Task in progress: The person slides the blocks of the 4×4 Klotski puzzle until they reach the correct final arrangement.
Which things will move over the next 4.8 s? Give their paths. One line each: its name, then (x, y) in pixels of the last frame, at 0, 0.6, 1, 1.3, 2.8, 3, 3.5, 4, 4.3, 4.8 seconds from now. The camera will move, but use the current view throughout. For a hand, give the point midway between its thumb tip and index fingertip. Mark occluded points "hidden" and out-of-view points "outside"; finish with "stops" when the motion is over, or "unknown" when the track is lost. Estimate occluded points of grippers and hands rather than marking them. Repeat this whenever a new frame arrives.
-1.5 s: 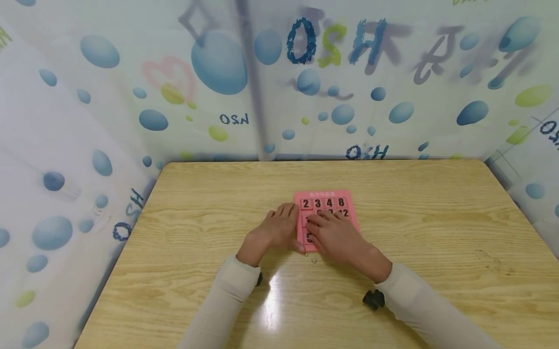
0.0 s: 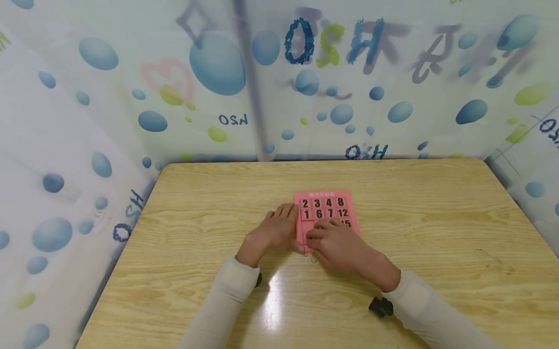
right hand: (302, 247) (302, 242) (303, 239) (303, 237) (316, 248) (313, 249) (307, 249) (312, 244) (326, 242) (332, 245)

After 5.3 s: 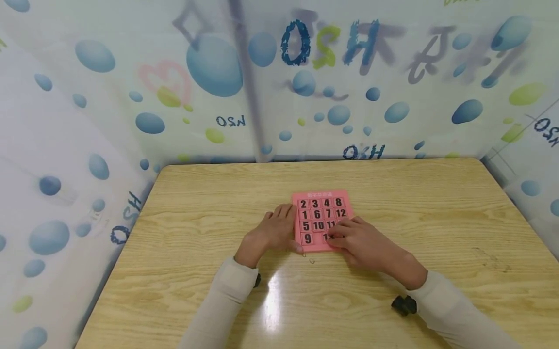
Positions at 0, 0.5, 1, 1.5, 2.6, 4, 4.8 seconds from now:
pink number 14 tile: hidden hidden hidden hidden (345, 237) (334, 237) (333, 237)
right hand: (326, 246) (322, 246) (317, 247) (328, 242) (342, 242) (329, 245) (337, 230)

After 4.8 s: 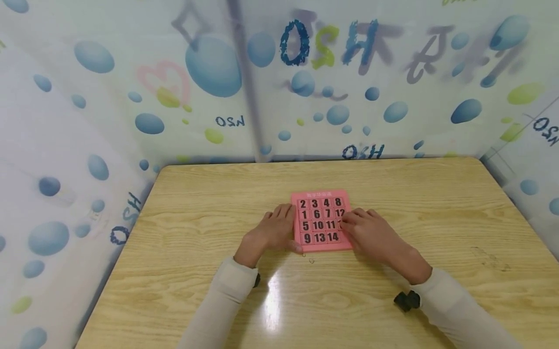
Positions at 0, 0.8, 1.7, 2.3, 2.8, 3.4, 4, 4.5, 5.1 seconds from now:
pink number 15 tile: (343, 225) (344, 230) (345, 237) stops
pink number 12 tile: (341, 212) (341, 212) (341, 212) (341, 212) (340, 213) (340, 214) (341, 218) (343, 223) (343, 225)
right hand: (336, 230) (338, 237) (340, 242) (336, 221) (336, 220) (337, 223) (338, 226) (339, 230) (339, 232)

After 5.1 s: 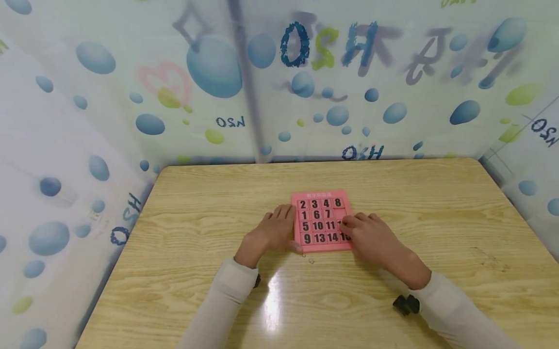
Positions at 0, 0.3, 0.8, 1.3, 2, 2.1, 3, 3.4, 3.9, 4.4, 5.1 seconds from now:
pink number 4 tile: (326, 204) (326, 204) (326, 204) (326, 204) (326, 204) (326, 204) (327, 203) (327, 202) (330, 202) (335, 202) (338, 202)
right hand: (339, 232) (336, 222) (330, 212) (330, 214) (332, 220) (332, 221) (324, 214) (318, 213) (320, 213) (326, 212) (329, 211)

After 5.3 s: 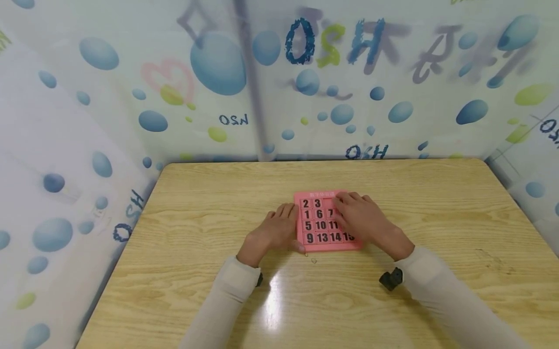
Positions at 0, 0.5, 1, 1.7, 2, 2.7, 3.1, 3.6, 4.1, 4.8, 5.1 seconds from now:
pink number 3 tile: (317, 203) (317, 203) (318, 203) (320, 203) (323, 202) (329, 203) (329, 202) hidden hidden hidden hidden
right hand: (328, 209) (311, 215) (310, 214) (313, 214) (316, 215) (323, 214) (320, 210) (301, 215) (302, 215) (307, 214) (309, 214)

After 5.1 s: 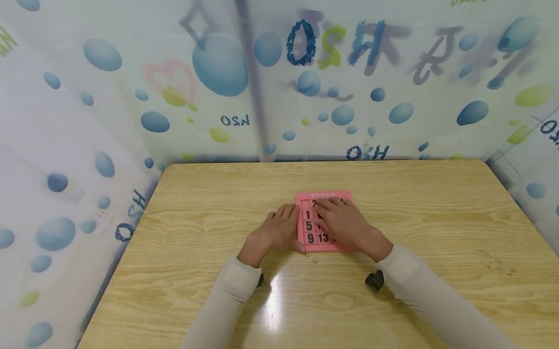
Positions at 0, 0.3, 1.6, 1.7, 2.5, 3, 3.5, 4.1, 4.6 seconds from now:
pink number 1 tile: (308, 215) (308, 215) (308, 211) (308, 210) (307, 204) stops
right hand: (310, 214) (312, 214) (301, 223) (301, 222) (300, 215) (300, 216) (305, 234) stops

